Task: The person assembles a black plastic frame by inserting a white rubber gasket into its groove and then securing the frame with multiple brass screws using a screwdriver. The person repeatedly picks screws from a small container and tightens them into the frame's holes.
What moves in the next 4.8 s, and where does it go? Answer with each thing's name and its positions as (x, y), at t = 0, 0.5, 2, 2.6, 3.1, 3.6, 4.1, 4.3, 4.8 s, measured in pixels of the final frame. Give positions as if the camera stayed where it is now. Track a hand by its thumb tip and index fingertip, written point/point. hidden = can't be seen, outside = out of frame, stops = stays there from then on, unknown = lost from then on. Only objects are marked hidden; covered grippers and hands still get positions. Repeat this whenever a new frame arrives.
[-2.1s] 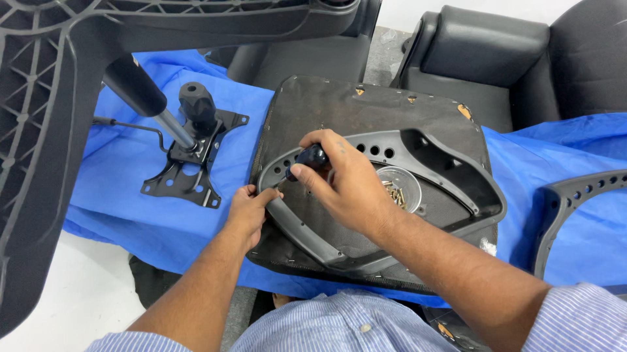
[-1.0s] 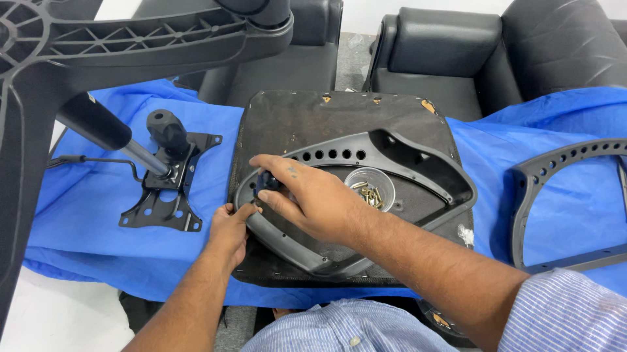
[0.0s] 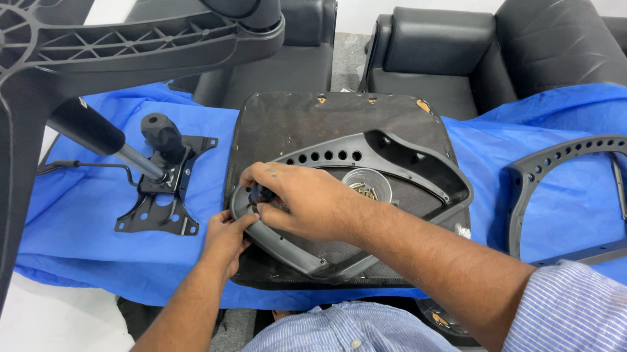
black-handled screwdriver: (260, 195) (257, 186) (271, 174) (270, 171) (267, 174) (262, 175) (267, 172) (297, 190) (272, 185)
left hand: (254, 214)/(241, 209) (253, 218)/(253, 215) (266, 262)/(266, 231) (296, 263)/(279, 235) (297, 267)/(277, 236) stops
right hand: (262, 213)/(247, 186) (256, 200)/(249, 176) (267, 184)/(270, 162) (265, 182)/(269, 158) (257, 186)/(272, 164) (249, 191)/(257, 168) (261, 188)/(263, 162) (310, 196)/(312, 171) (302, 205)/(295, 188)

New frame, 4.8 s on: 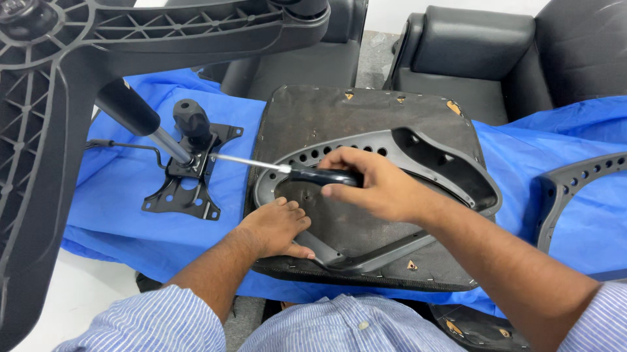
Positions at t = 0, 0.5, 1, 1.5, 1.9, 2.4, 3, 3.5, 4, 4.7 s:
black-handled screwdriver: (299, 173) (213, 203) (298, 191) (328, 190) (320, 190) (315, 188) (301, 195) (298, 190) (295, 186) (298, 182)
left hand: (314, 260)/(299, 224) (311, 260)/(313, 202) (313, 258)/(303, 222) (265, 189)/(270, 191) (263, 190)/(271, 191) (264, 192)/(273, 192) (273, 175)/(266, 201) stops
right hand: (327, 194)/(320, 178) (248, 220)/(235, 194) (316, 206)/(317, 184) (344, 203)/(345, 187) (334, 203)/(337, 185) (327, 197)/(329, 180) (309, 209)/(305, 189) (297, 199)/(299, 179) (292, 202)/(296, 178) (293, 194)/(288, 177)

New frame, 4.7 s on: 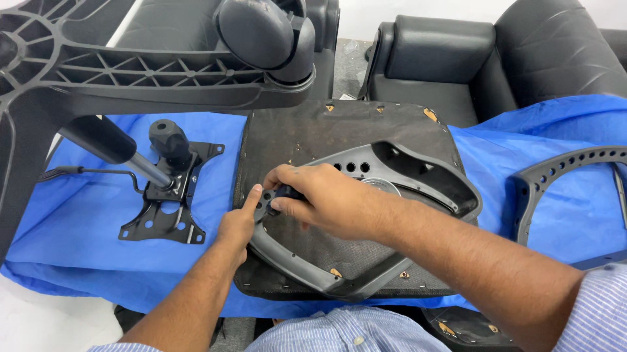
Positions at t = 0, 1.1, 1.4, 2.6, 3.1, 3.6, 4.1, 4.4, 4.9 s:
black plastic armrest frame with holes: (371, 171) (370, 171) (370, 171) (370, 168) (373, 169) (369, 170) (371, 171) (368, 167) (354, 149)
left hand: (258, 187)/(255, 215) (259, 185)/(253, 213) (258, 184)/(250, 213) (242, 203)/(242, 195) (307, 276)/(293, 256) (310, 293)/(285, 251) (311, 296)/(284, 258) (321, 297)/(289, 261) (340, 281)/(313, 243)
right hand: (276, 209)/(271, 191) (276, 193)/(273, 184) (276, 213)/(275, 190) (293, 216)/(295, 189) (293, 213)/(296, 187) (276, 216)/(272, 189) (280, 222)/(279, 197) (284, 222)/(280, 197) (286, 225)/(279, 201)

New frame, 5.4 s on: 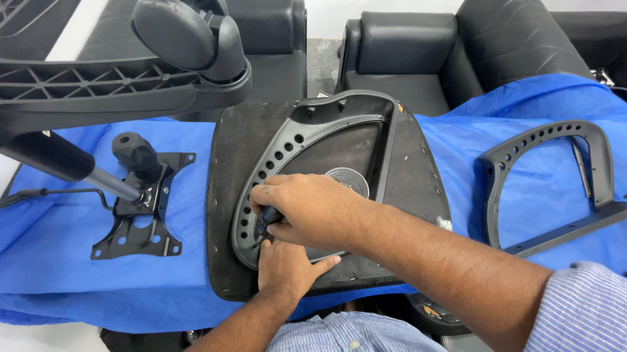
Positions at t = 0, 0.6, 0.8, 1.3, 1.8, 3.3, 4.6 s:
black-handled screwdriver: (267, 217) (268, 215) (274, 216) (288, 209) (303, 208) (331, 208) (349, 175)
black plastic armrest frame with holes: (307, 137) (307, 135) (294, 134) (285, 135) (283, 133) (283, 136) (249, 144)
left hand: (339, 262)/(301, 223) (326, 269)/(307, 229) (340, 258)/(310, 219) (336, 254)/(310, 232) (261, 233)/(253, 230) (287, 240)/(272, 240) (348, 257)/(324, 225)
right hand: (279, 230)/(267, 214) (281, 228)/(268, 213) (285, 228)/(271, 215) (297, 220)/(288, 203) (316, 212)/(306, 193) (338, 217)/(331, 192) (350, 186)/(342, 161)

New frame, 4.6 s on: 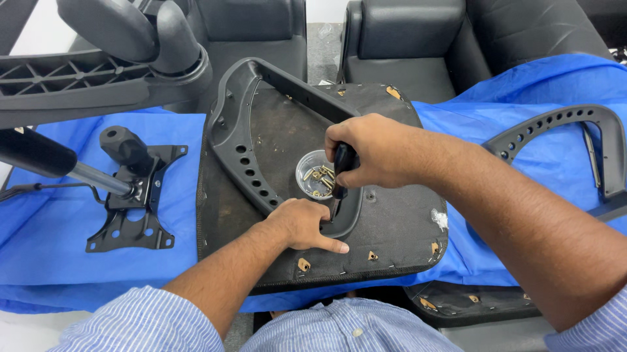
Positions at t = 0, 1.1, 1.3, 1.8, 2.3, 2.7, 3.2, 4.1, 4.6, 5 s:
black-handled screwdriver: (342, 174) (351, 177) (349, 182) (352, 180) (352, 181) (351, 181) (347, 182) (352, 184) (351, 187) (345, 185)
right hand: (343, 185)/(336, 160) (355, 192)/(343, 161) (357, 196)/(343, 173) (354, 190)/(352, 167) (356, 194)/(355, 171) (355, 195)/(355, 170) (352, 198)/(352, 173) (363, 198)/(355, 177) (361, 201)/(354, 177) (351, 197)/(335, 178)

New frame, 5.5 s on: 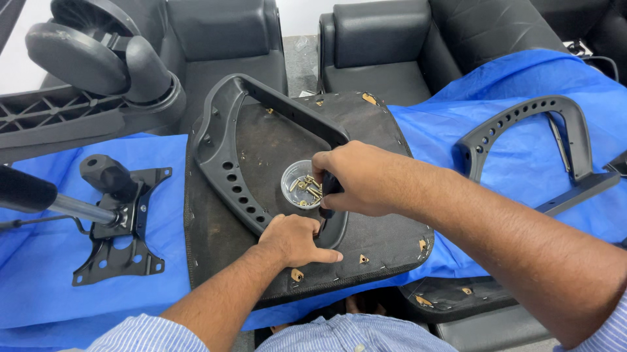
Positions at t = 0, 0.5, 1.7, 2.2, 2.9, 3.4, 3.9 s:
black-handled screwdriver: (328, 195) (327, 191) (314, 188) (322, 185) (329, 185) (317, 202) (323, 215)
black plastic armrest frame with holes: (230, 156) (230, 159) (226, 151) (225, 151) (227, 151) (232, 155) (247, 154)
left hand: (339, 263)/(310, 242) (339, 264)/(307, 243) (332, 258)/(308, 233) (332, 256)/(309, 230) (333, 255)/(312, 231) (329, 270)/(310, 243) (318, 294)/(298, 263)
right hand: (328, 205)/(321, 181) (320, 203)/(311, 182) (316, 163)/(303, 169) (333, 153)/(311, 167) (339, 155)/(321, 161) (329, 179)/(304, 182) (318, 195)/(326, 196)

